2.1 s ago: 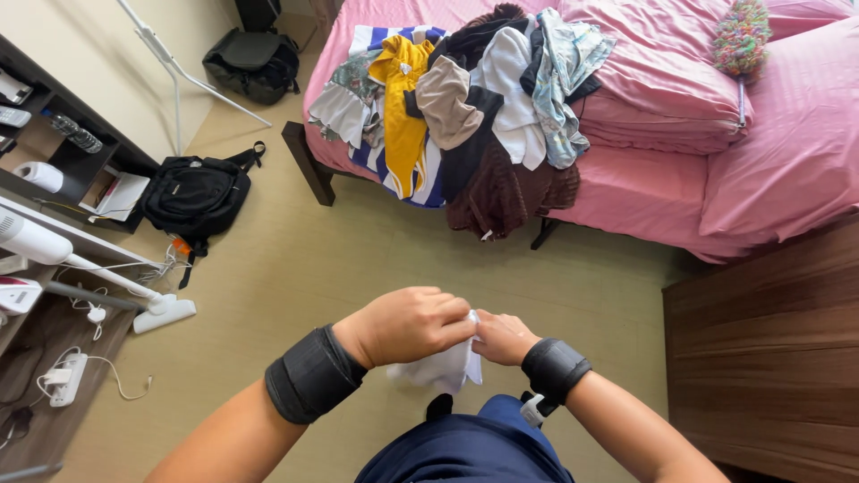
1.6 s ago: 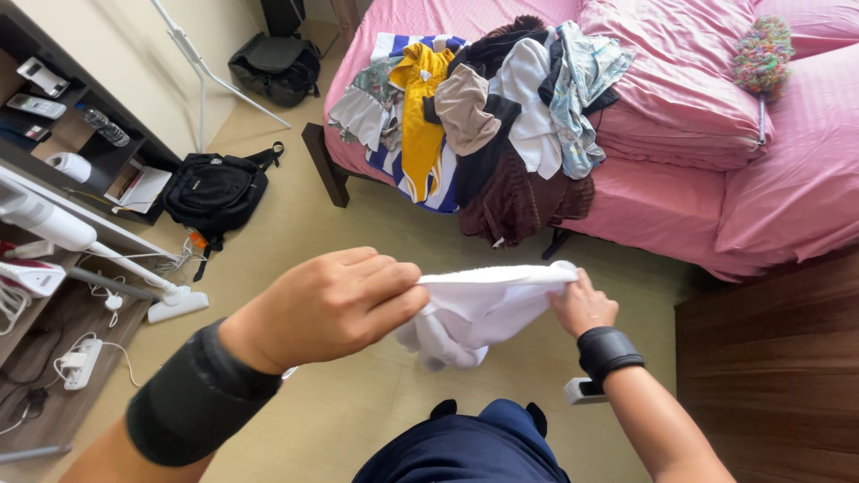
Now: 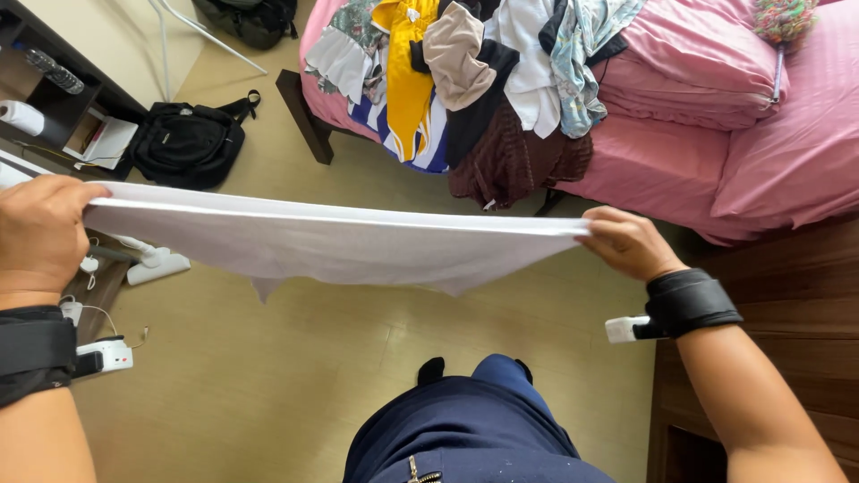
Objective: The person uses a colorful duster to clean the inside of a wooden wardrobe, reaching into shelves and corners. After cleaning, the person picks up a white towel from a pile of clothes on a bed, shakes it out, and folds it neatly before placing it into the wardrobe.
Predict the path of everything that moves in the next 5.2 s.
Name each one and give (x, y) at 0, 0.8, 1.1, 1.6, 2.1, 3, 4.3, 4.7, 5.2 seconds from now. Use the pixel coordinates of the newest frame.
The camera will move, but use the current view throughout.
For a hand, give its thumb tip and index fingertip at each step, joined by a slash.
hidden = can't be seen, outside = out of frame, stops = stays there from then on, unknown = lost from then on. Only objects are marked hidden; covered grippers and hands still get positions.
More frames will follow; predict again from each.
white towel: (356, 246) (316, 275) (325, 306) (397, 295) (475, 267) (499, 319) (507, 278) (505, 289) (502, 291)
right hand: (577, 244)/(584, 236) (560, 290)/(560, 285) (535, 323)/(553, 305) (605, 253)/(603, 250) (706, 259)/(707, 256) (653, 221)/(666, 211) (715, 265)/(692, 244) (715, 271)/(687, 254) (714, 275)/(691, 259)

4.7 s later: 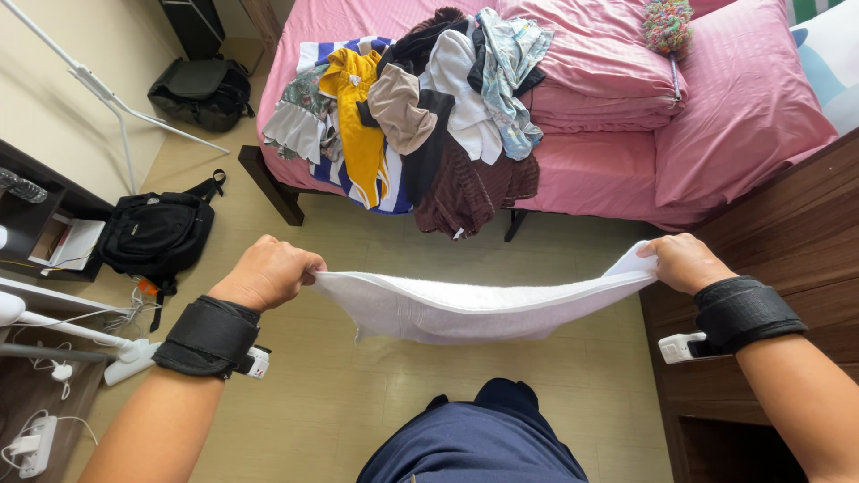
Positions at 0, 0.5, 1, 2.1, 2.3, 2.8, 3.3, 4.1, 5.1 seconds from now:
white towel: (476, 311) (475, 315) (477, 313) (450, 346) (443, 336) (457, 310) (452, 306) (472, 288) (545, 230)
left hand: (304, 276)/(319, 277) (293, 284)/(307, 287) (322, 283)/(329, 285) (443, 310)/(446, 311) (439, 305)/(441, 304) (432, 314)/(435, 308) (374, 293)/(378, 294) (389, 283)/(388, 281) (464, 179)/(481, 170)
right hand: (666, 261)/(638, 250) (667, 265)/(644, 254) (648, 260)/(621, 250) (461, 304)/(455, 294) (458, 300)/(454, 295) (482, 298)/(491, 301) (544, 283)/(527, 284) (567, 255)/(553, 255) (673, 178)/(676, 168)

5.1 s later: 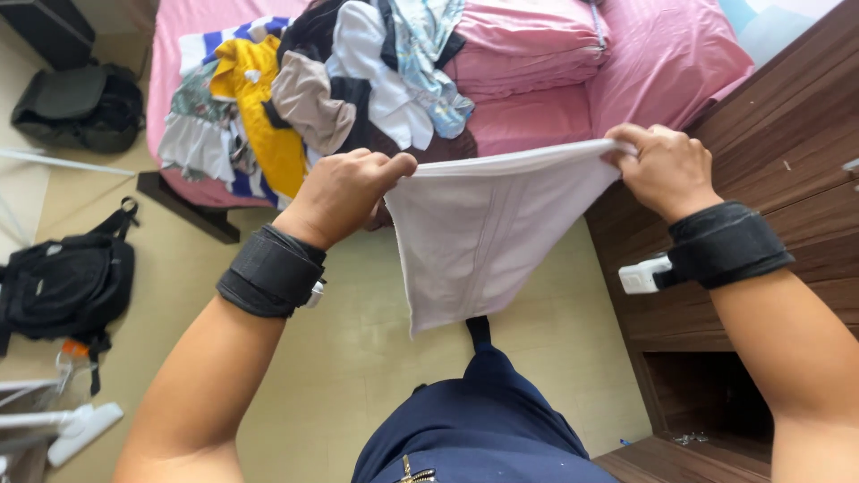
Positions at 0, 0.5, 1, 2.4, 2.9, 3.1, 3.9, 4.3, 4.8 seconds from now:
white towel: (483, 228) (577, 53) outside (523, 67) (526, 63) (525, 63) (522, 76) (539, 48) (537, 33)
left hand: (384, 188)/(401, 175) outside outside (483, 83)/(477, 83) (479, 128)/(460, 138) (482, 121)/(465, 128) (482, 152)/(459, 136) (489, 118)/(486, 102) (496, 109)/(487, 118)
right hand: (609, 153)/(611, 141) outside outside (545, 76)/(545, 56) (570, 148)/(583, 160) (569, 147)/(588, 145) (574, 156)/(589, 147) (593, 136)/(588, 135) (554, 141)/(566, 121)

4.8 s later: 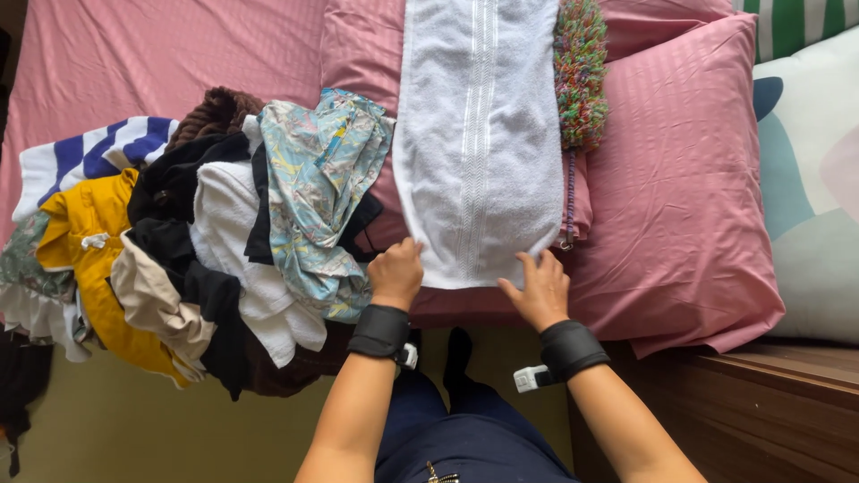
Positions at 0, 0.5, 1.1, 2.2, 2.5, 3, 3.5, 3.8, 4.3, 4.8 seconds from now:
white towel: (478, 134) (462, 134) (489, 143) (499, 125) (509, 126) (497, 123) (495, 145) (493, 158) (482, 162) (469, 178)
left hand: (421, 244)/(410, 253) (429, 245)/(423, 238) (492, 271)/(488, 254) (424, 265)/(421, 249) (407, 277)/(400, 238) (424, 256)/(399, 245) (420, 264)/(401, 240) (418, 280)/(413, 250) (395, 285)/(414, 276) (373, 311)/(390, 309)
right hand: (500, 284)/(517, 256) (481, 238)/(486, 232) (539, 231)/(544, 226) (520, 257)/(519, 230) (481, 304)/(468, 289) (559, 268)/(575, 269) (566, 272)/(565, 272) (565, 290)/(578, 279) (568, 315)/(556, 291) (573, 330)/(561, 316)

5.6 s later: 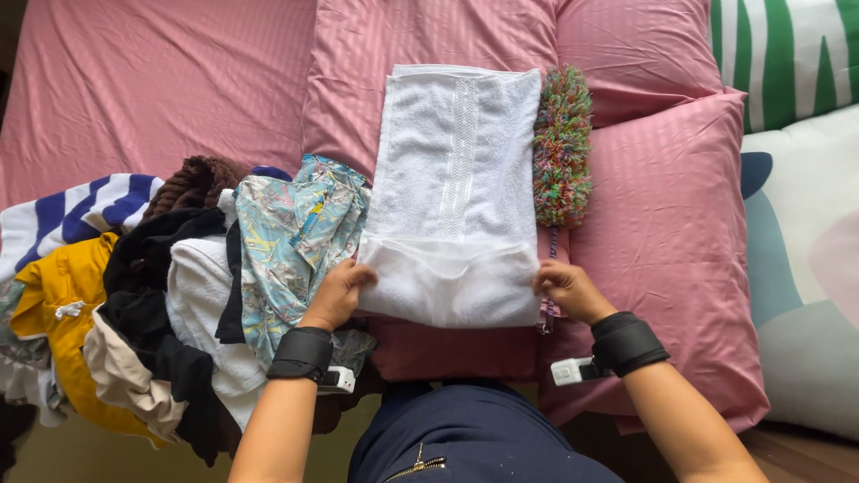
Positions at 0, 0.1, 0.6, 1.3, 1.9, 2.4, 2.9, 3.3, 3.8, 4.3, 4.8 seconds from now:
white towel: (456, 199) (454, 204) (434, 227) (443, 229) (452, 221) (449, 267) (452, 242) (457, 240) (456, 246) (455, 248) (457, 255)
left hand: (363, 280)/(372, 278) (364, 271)/(372, 262) (372, 297)/(365, 280) (375, 337)/(365, 297) (368, 342)/(382, 306) (360, 348)/(363, 326) (372, 309)/(358, 275) (376, 286)/(354, 249) (379, 289)/(374, 269) (367, 321)/(387, 274) (369, 325)/(380, 296)
right hand: (540, 285)/(536, 285) (540, 272)/(531, 268) (508, 277)/(515, 263) (521, 335)/(531, 308) (540, 347)/(531, 315) (552, 339)/(550, 311) (528, 323)/(554, 259) (527, 288)/(558, 241) (523, 302)/(522, 270) (520, 342)/(516, 277) (542, 334)/(538, 298)

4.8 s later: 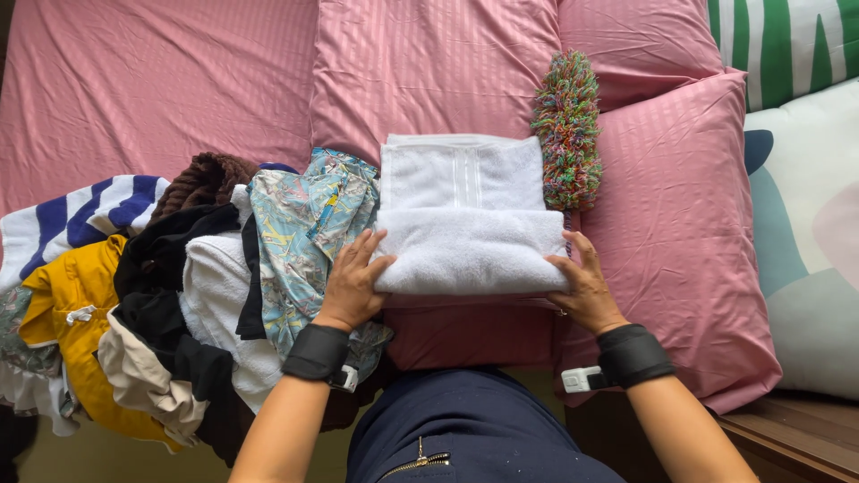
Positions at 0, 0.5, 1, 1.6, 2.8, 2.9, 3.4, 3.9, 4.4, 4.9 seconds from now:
white towel: (467, 219) (458, 274) (450, 258) (463, 233) (440, 298) (431, 313) (360, 408) outside outside outside
left hand: (381, 289)/(392, 260) (366, 275)/(360, 249) (374, 264)/(362, 240) (391, 234)/(370, 194) (366, 287)/(370, 276) (358, 302)/(359, 282) (335, 423)/(337, 389) outside outside outside
right hand: (550, 296)/(547, 260) (561, 264)/(568, 239) (524, 249)/(523, 229) (530, 213)/(547, 225) (506, 304)/(502, 271) (495, 321)/(498, 288) (380, 437)/(379, 367) outside/(439, 443) outside outside

